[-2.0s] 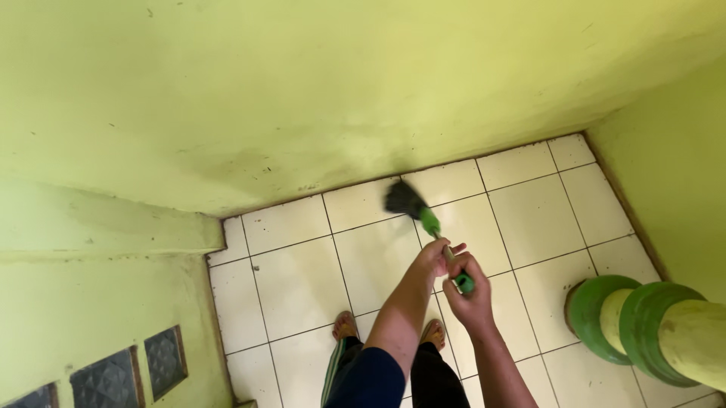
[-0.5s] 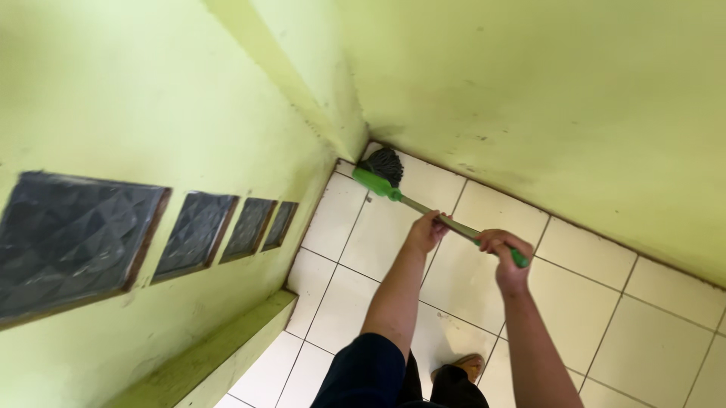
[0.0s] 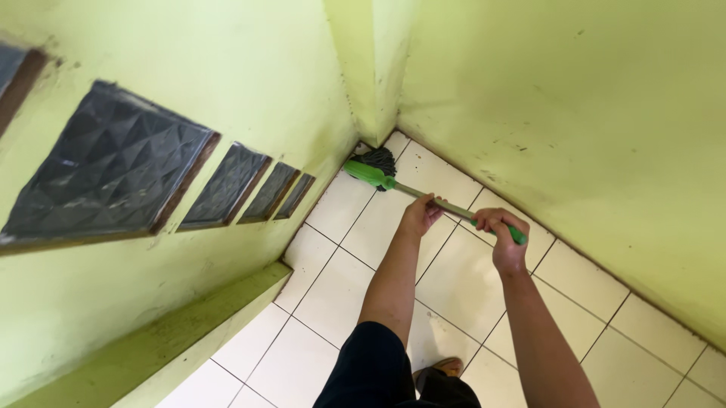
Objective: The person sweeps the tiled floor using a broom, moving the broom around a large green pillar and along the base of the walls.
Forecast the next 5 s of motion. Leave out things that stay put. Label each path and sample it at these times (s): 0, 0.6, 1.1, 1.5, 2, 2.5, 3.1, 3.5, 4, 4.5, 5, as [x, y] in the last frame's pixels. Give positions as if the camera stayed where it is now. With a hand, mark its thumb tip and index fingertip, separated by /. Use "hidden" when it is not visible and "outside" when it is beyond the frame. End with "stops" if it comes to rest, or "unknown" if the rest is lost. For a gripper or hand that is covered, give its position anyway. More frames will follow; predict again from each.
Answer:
green-handled mop with dark strands: [424, 197] [455, 211] [368, 258] [413, 236] [459, 206] [406, 238] [296, 273] [284, 298] [247, 331] [341, 263] [321, 287]
left hand: [432, 192]/[434, 194] [461, 207]/[465, 209] [379, 240]/[384, 241] [432, 227]/[444, 231] [474, 207]/[481, 215] [420, 225]/[421, 228] [316, 256]/[318, 259] [305, 276]/[308, 277] [276, 307]/[286, 309] [380, 253]/[387, 259] [345, 270]/[346, 273]
right hand: [494, 221]/[487, 228] [528, 235]/[524, 241] [434, 234]/[433, 243] [502, 236]/[499, 248] [496, 257]/[503, 248] [433, 264]/[436, 257] [338, 278]/[338, 273] [326, 278]/[326, 273] [307, 293]/[309, 302] [362, 300]/[366, 293] [348, 302]/[347, 300]

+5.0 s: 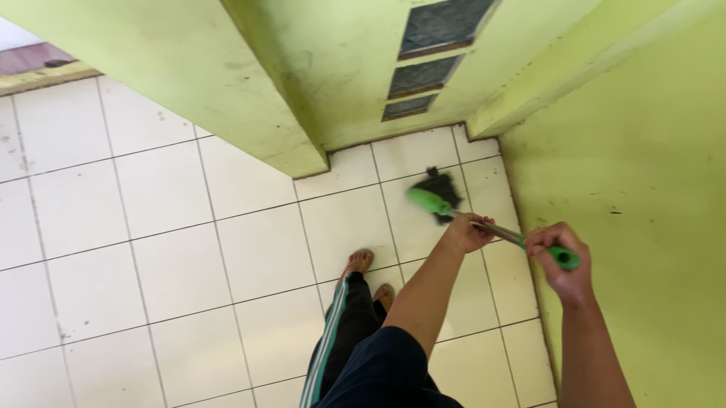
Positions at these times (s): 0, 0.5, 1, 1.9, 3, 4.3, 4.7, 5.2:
green-handled mop with dark strands: [472, 222] [333, 247] [473, 222] [452, 224] [422, 196] [415, 215] [405, 222] [403, 203]
left hand: [480, 215]/[481, 219] [359, 238]/[362, 239] [494, 221]/[492, 226] [467, 222]/[468, 223] [430, 190]/[436, 197] [426, 213]/[431, 223] [420, 221]/[424, 232] [424, 201]/[426, 210]
right hand: [535, 247]/[543, 245] [427, 244]/[424, 256] [530, 262]/[536, 272] [531, 256]/[540, 253] [479, 238]/[482, 244] [481, 262]/[482, 267] [475, 269]/[474, 274] [431, 244]/[429, 248]

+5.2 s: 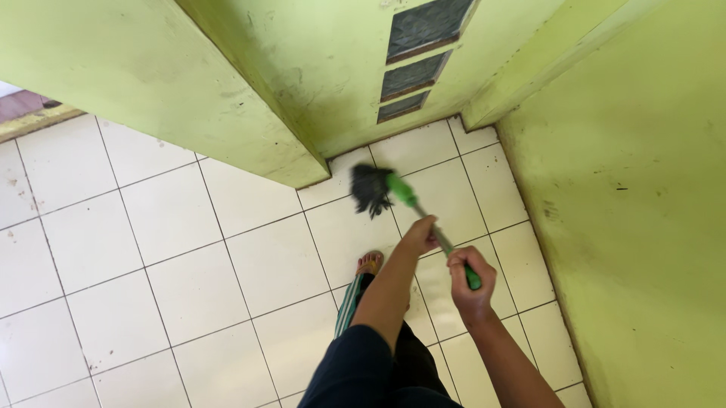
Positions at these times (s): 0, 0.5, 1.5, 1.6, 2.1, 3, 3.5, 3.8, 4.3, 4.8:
green-handled mop with dark strands: [422, 214] [454, 225] [396, 234] [419, 223] [438, 205] [396, 240] [384, 245] [426, 220] [504, 183] [460, 198]
left hand: [439, 212]/[441, 220] [470, 227]/[470, 227] [417, 221]/[428, 225] [435, 210]/[443, 219] [448, 198]/[449, 204] [408, 230]/[414, 233] [404, 237]/[411, 242] [441, 213]/[451, 221] [516, 194]/[518, 196] [471, 194]/[473, 196]
right hand: [457, 259]/[456, 264] [473, 259]/[481, 259] [486, 225]/[481, 236] [477, 230]/[477, 239] [475, 255]/[474, 247] [460, 258]/[455, 254] [498, 240]/[492, 254] [501, 240]/[508, 246] [521, 231]/[532, 226] [519, 205]/[527, 199]

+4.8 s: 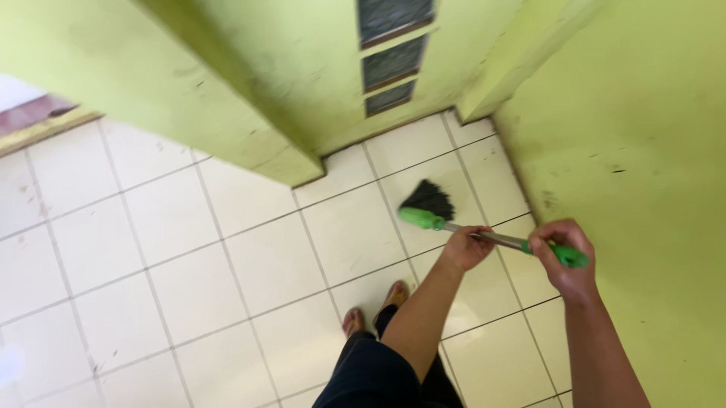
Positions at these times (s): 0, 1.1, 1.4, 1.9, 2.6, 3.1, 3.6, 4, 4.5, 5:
green-handled mop with dark strands: [467, 231] [469, 219] [541, 210] [525, 215] [337, 244] [404, 246] [432, 227] [387, 248] [281, 303] [398, 244]
left hand: [479, 226]/[482, 228] [486, 224]/[494, 237] [546, 228]/[553, 237] [517, 208]/[523, 212] [346, 238]/[353, 238] [421, 238]/[432, 247] [456, 220]/[453, 226] [403, 238]/[404, 243] [312, 284]/[316, 286] [418, 232]/[425, 240]
right hand: [530, 242]/[539, 236] [541, 268]/[556, 263] [563, 263]/[582, 252] [572, 245]/[582, 241] [413, 242]/[416, 238] [479, 244]/[479, 248] [469, 260]/[474, 259] [448, 260]/[448, 260] [372, 283]/[372, 291] [442, 264]/[443, 275]

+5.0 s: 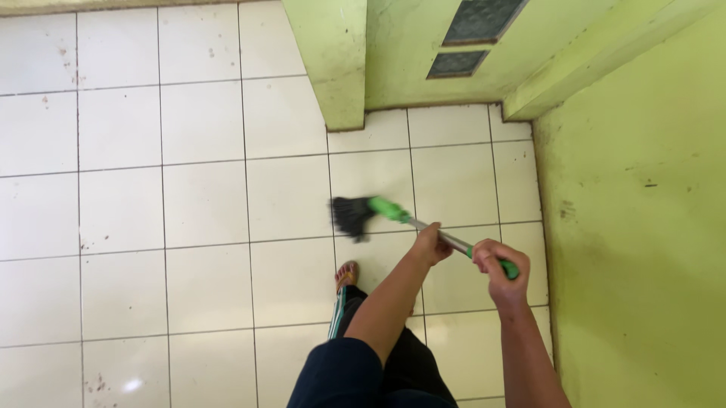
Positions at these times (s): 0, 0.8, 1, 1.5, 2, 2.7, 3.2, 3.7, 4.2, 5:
green-handled mop with dark strands: [422, 227] [374, 203] [310, 230] [335, 218] [414, 227] [348, 237] [297, 239] [426, 217] [450, 230] [283, 251]
left hand: [438, 219]/[443, 229] [388, 201]/[389, 201] [327, 220]/[329, 223] [356, 215]/[367, 222] [438, 225]/[442, 228] [356, 231]/[363, 231] [323, 231]/[331, 236] [450, 222]/[454, 223] [459, 223]/[462, 225] [314, 245]/[314, 246]
right hand: [480, 252]/[480, 263] [433, 252]/[427, 247] [377, 255]/[371, 251] [422, 248]/[418, 257] [393, 259]/[401, 267] [400, 247]/[406, 251] [387, 240]/[387, 249] [451, 245]/[463, 250] [492, 242]/[499, 243] [383, 255]/[378, 268]

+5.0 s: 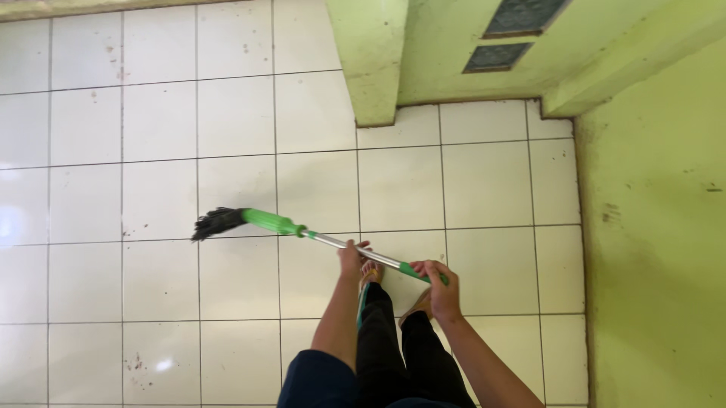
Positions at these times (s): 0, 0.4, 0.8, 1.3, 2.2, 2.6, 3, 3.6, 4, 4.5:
green-handled mop with dark strands: [324, 239] [459, 234] [511, 260] [446, 222] [536, 252] [550, 260] [485, 253] [411, 253] [511, 253] [517, 273]
left hand: [353, 237]/[352, 239] [473, 239]/[477, 240] [527, 253]/[529, 252] [445, 214]/[451, 215] [538, 249]/[545, 264] [557, 261]/[556, 262] [483, 241]/[488, 244] [429, 250]/[434, 253] [522, 253]/[527, 255] [517, 259]/[517, 262]
right hand: [428, 261]/[420, 273] [538, 290]/[532, 309] [546, 286]/[558, 303] [519, 232]/[530, 250] [670, 311]/[654, 332] [620, 319]/[633, 340] [571, 278]/[579, 288] [533, 276]/[524, 290] [568, 292]/[568, 312] [556, 300]/[565, 307]

